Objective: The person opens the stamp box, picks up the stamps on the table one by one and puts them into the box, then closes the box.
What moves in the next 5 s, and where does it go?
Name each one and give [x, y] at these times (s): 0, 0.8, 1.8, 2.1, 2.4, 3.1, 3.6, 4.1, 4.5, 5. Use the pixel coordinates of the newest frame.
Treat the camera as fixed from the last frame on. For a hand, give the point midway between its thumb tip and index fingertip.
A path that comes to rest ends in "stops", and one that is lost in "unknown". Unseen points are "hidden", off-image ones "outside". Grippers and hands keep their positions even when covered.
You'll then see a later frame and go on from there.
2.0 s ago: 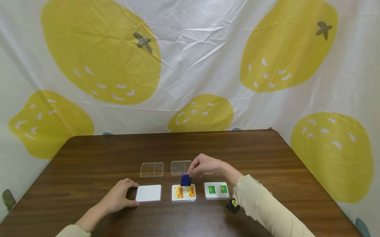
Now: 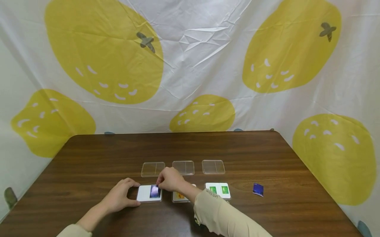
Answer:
right hand: [163, 182] [163, 183] [183, 180] [207, 177] [230, 178] [256, 180] [259, 184] [258, 185] [258, 185] [260, 183]

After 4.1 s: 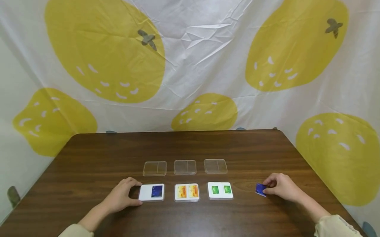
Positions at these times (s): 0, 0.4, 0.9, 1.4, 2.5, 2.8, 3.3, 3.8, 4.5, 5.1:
dark blue stamp: [261, 190] [261, 189] [262, 190] [258, 189] [208, 176] [192, 177] [162, 184] [146, 189] stops
right hand: [261, 184] [261, 185] [263, 182] [260, 180] [213, 168] [198, 169] [170, 175] [155, 181] stops

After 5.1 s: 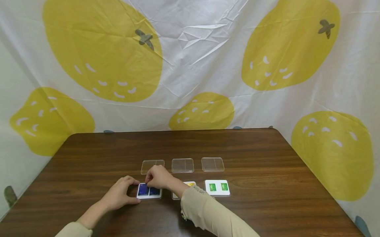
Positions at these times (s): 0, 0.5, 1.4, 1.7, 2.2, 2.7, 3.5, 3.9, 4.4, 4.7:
clear plastic lid: [152, 165] [152, 165] [152, 165] [152, 165] [153, 167] [154, 165] [154, 182] [151, 188] stops
right hand: [152, 180] [152, 180] [163, 163] [163, 162] [163, 163] [165, 164] [164, 178] [163, 185] stops

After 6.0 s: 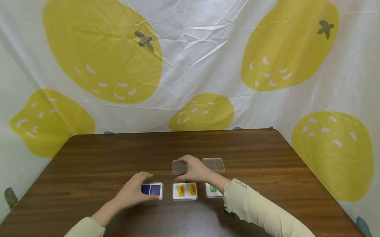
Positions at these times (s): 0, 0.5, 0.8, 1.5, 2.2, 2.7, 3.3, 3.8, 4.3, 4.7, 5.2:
clear plastic lid: [181, 167] [181, 167] [184, 166] [184, 166] [181, 175] [185, 189] [185, 191] [184, 191] [185, 191] stops
left hand: [161, 183] [176, 184] [179, 186] [179, 188] [176, 188] [177, 187] [178, 187] [177, 188] [178, 189] [178, 189] [182, 185]
right hand: [180, 167] [192, 162] [193, 162] [192, 164] [191, 173] [195, 184] [194, 186] [194, 187] [194, 188] [194, 188] [201, 175]

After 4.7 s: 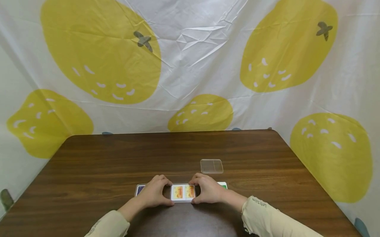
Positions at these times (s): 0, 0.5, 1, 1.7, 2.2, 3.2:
clear plastic lid: [211, 166] [211, 166] [211, 166] [212, 166] [215, 173] [216, 190]
left hand: [176, 190] [181, 186] [203, 187] [207, 188] stops
right hand: [193, 189] [199, 176] [219, 161] [218, 165] [221, 171] [222, 186]

